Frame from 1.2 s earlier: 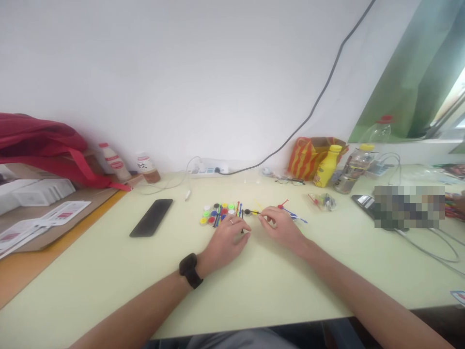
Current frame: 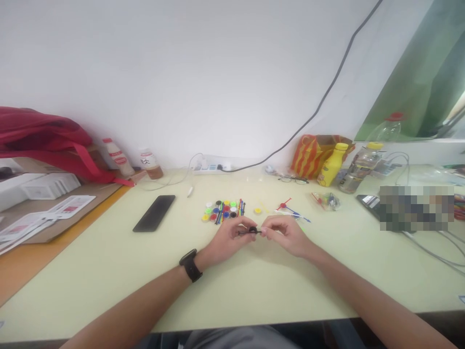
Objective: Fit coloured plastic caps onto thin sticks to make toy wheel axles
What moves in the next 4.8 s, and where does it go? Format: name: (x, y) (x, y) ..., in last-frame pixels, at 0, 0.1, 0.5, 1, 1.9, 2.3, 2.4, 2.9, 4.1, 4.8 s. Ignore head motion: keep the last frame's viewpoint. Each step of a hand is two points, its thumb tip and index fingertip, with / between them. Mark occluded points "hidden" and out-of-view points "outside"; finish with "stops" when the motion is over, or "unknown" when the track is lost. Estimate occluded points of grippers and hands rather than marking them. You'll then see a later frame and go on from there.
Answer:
thin black stick: (251, 232) (250, 232) (247, 234) (247, 236) (257, 231) stops
left hand: (257, 236)/(257, 230) (258, 237)/(259, 230) (257, 237)/(260, 230) (254, 236)/(259, 230) (255, 231)/(255, 221) (255, 227)/(251, 221) (254, 226)/(250, 220) (257, 232)/(253, 226) stops
right hand: (262, 229)/(265, 240) (261, 229)/(264, 240) (261, 236)/(261, 246) (261, 239)/(256, 242) (267, 217)/(264, 208) (269, 219)/(268, 231) (269, 217)/(280, 244) (259, 229)/(264, 227) (260, 229)/(262, 225) (265, 220)/(279, 241)

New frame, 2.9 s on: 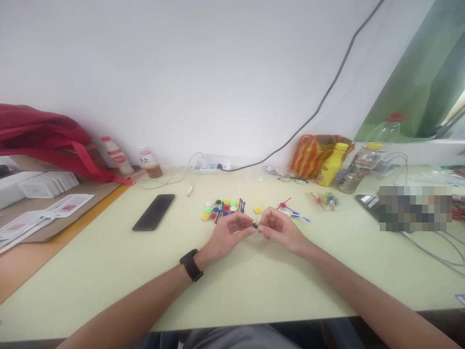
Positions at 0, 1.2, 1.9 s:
right hand: (259, 229)/(264, 226) (260, 228)/(262, 224) (265, 219)/(279, 240)

